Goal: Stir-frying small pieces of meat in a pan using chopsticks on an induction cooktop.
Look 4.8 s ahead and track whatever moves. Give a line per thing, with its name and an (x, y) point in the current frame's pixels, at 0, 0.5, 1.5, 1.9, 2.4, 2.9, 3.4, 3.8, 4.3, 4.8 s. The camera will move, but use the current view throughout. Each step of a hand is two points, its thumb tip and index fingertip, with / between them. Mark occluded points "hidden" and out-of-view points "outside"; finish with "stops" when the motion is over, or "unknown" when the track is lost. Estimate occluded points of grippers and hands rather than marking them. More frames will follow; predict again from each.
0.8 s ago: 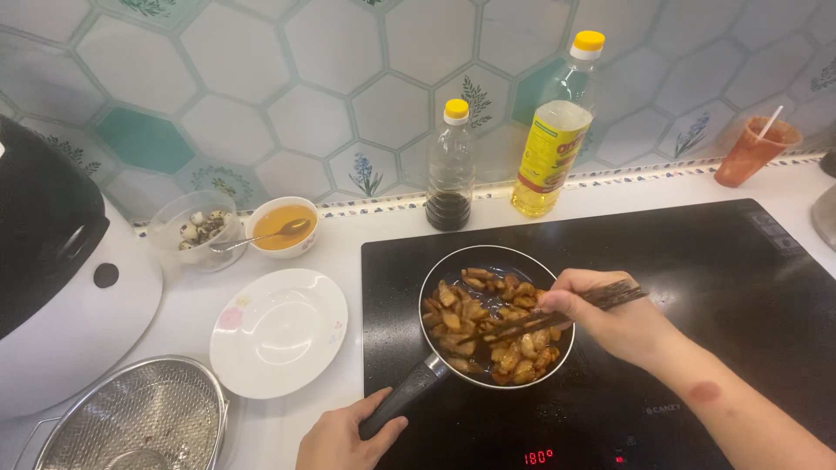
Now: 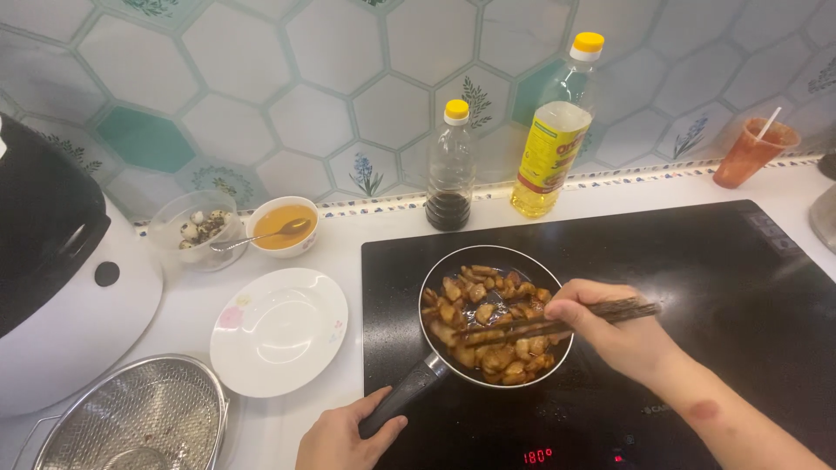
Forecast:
pair of dark wooden chopsticks: (562, 321) (594, 308) (564, 286) (604, 265) (553, 324) (565, 275) (582, 283) (568, 295) (618, 270) (585, 332)
right hand: (557, 306)/(555, 316) (588, 281)/(587, 300) (556, 263)/(550, 279) (582, 254)/(580, 264) (542, 310)/(542, 317) (551, 273)/(552, 275) (575, 277)/(571, 284) (565, 283)/(561, 293) (598, 265)/(596, 270) (570, 316)/(573, 318)

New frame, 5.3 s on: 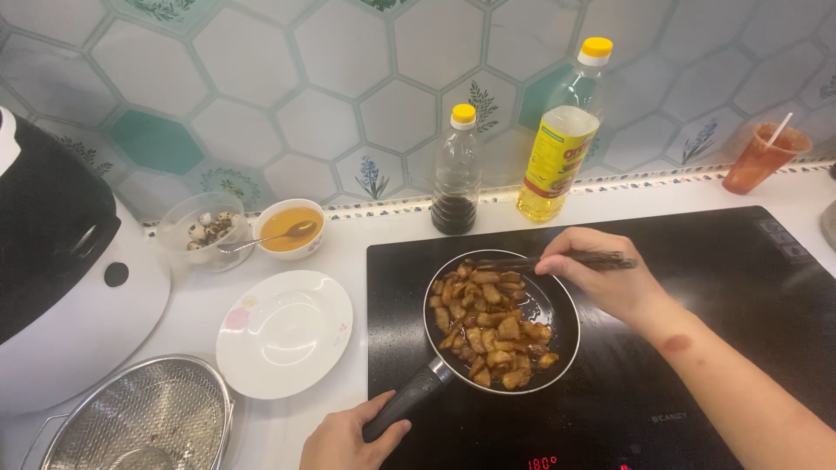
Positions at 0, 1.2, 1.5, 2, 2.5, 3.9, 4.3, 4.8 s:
pair of dark wooden chopsticks: (555, 262) (624, 322) (580, 317) (577, 302) (586, 276) (607, 301) (578, 352) (561, 276)
right hand: (542, 269)/(543, 270) (596, 324)/(604, 321) (559, 343)/(567, 324) (567, 292)/(566, 298) (572, 276)/(573, 276) (593, 294)/(599, 298) (565, 350)/(570, 349) (554, 269)/(557, 277)

